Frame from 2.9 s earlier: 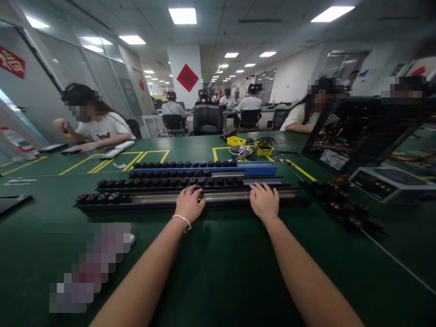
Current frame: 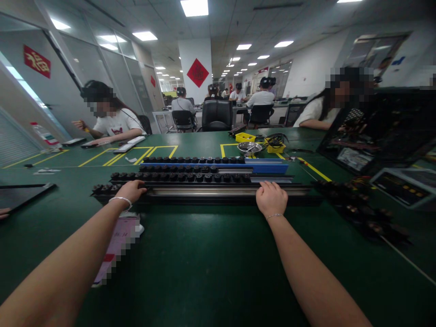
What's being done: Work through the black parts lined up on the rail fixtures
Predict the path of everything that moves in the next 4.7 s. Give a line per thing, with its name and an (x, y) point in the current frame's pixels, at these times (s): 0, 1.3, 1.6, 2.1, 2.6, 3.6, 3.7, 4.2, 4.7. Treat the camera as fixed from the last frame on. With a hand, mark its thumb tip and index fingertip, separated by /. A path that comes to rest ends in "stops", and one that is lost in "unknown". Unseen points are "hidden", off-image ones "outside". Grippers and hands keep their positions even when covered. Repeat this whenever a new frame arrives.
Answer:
small black plastic part with metal contacts: (142, 187) (149, 187) (151, 187) (154, 187) (157, 187) (161, 186) (161, 186) (164, 187) (166, 187)
left hand: (146, 188)/(143, 184) (153, 188)/(151, 184) (154, 189)/(153, 184) (158, 189)/(157, 184) (160, 189)/(159, 184) (164, 186)/(163, 182) (165, 187)/(163, 183) (167, 187)/(165, 182) (170, 187)/(168, 182)

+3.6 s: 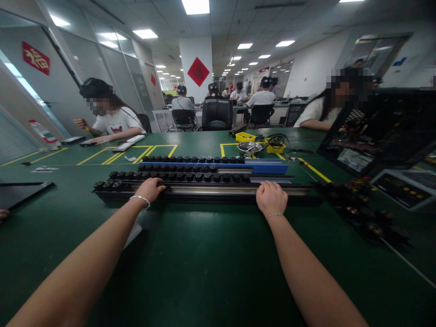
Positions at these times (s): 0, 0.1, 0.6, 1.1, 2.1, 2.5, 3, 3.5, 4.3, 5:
small black plastic part with metal contacts: (160, 185) (161, 185) (163, 186) (165, 186) (166, 188) (168, 188) (169, 188) (174, 187) (176, 188) (179, 188)
left hand: (164, 186)/(162, 182) (164, 186)/(162, 182) (167, 186)/(165, 181) (169, 186)/(167, 181) (172, 186)/(162, 183) (172, 186)/(166, 183) (174, 187)/(170, 183) (177, 187)/(173, 184) (180, 187)/(176, 184) (183, 186)/(179, 184)

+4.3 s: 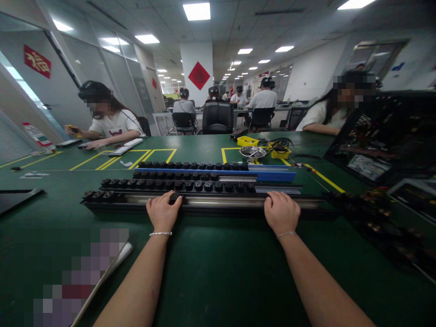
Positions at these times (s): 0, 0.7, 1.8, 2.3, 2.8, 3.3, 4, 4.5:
small black plastic part with metal contacts: (174, 198) (177, 199) (183, 198) (184, 197) (186, 197) (188, 197) stops
left hand: (178, 197)/(174, 193) (181, 197)/(178, 193) (188, 197)/(184, 194) (188, 196)/(184, 193) (190, 197)/(186, 193) (191, 197)/(188, 193) (192, 198)/(187, 193) (192, 201)/(190, 195)

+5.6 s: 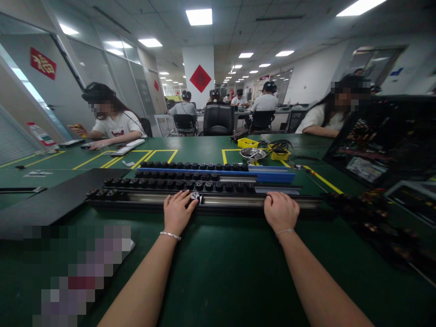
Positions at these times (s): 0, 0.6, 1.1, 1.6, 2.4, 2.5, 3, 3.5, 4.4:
small black plastic part with metal contacts: (196, 197) (199, 197) (202, 197) (203, 198) (206, 197) (206, 197) (206, 197) (207, 197) (210, 198)
left hand: (195, 200)/(194, 195) (197, 200)/(196, 195) (200, 202)/(199, 195) (203, 203)/(200, 195) (205, 203)/(202, 195) (205, 203)/(202, 195) (205, 202)/(202, 194) (206, 203)/(204, 197) (206, 203)/(207, 197)
right hand: (270, 198)/(267, 195) (270, 197)/(267, 195) (270, 198)/(267, 195) (270, 198)/(267, 195) (270, 198)/(267, 194) (270, 198)/(267, 195) (270, 198)/(267, 195) (270, 197)/(268, 193) (212, 203)/(216, 191)

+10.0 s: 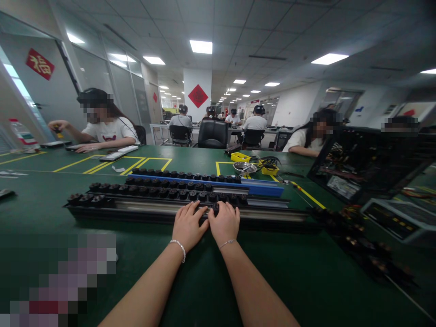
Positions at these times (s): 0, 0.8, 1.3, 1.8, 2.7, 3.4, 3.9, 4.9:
small black plastic part with metal contacts: (215, 208) (219, 208) (223, 208) (226, 209) (230, 209) (235, 210) (238, 210) (244, 211)
right hand: (214, 209)/(216, 203) (218, 210)/(221, 204) (221, 210)/(224, 204) (223, 210)/(225, 204) (227, 210)/(230, 205) (232, 211)/(234, 206) (236, 211)/(237, 206) (242, 212)/(242, 209)

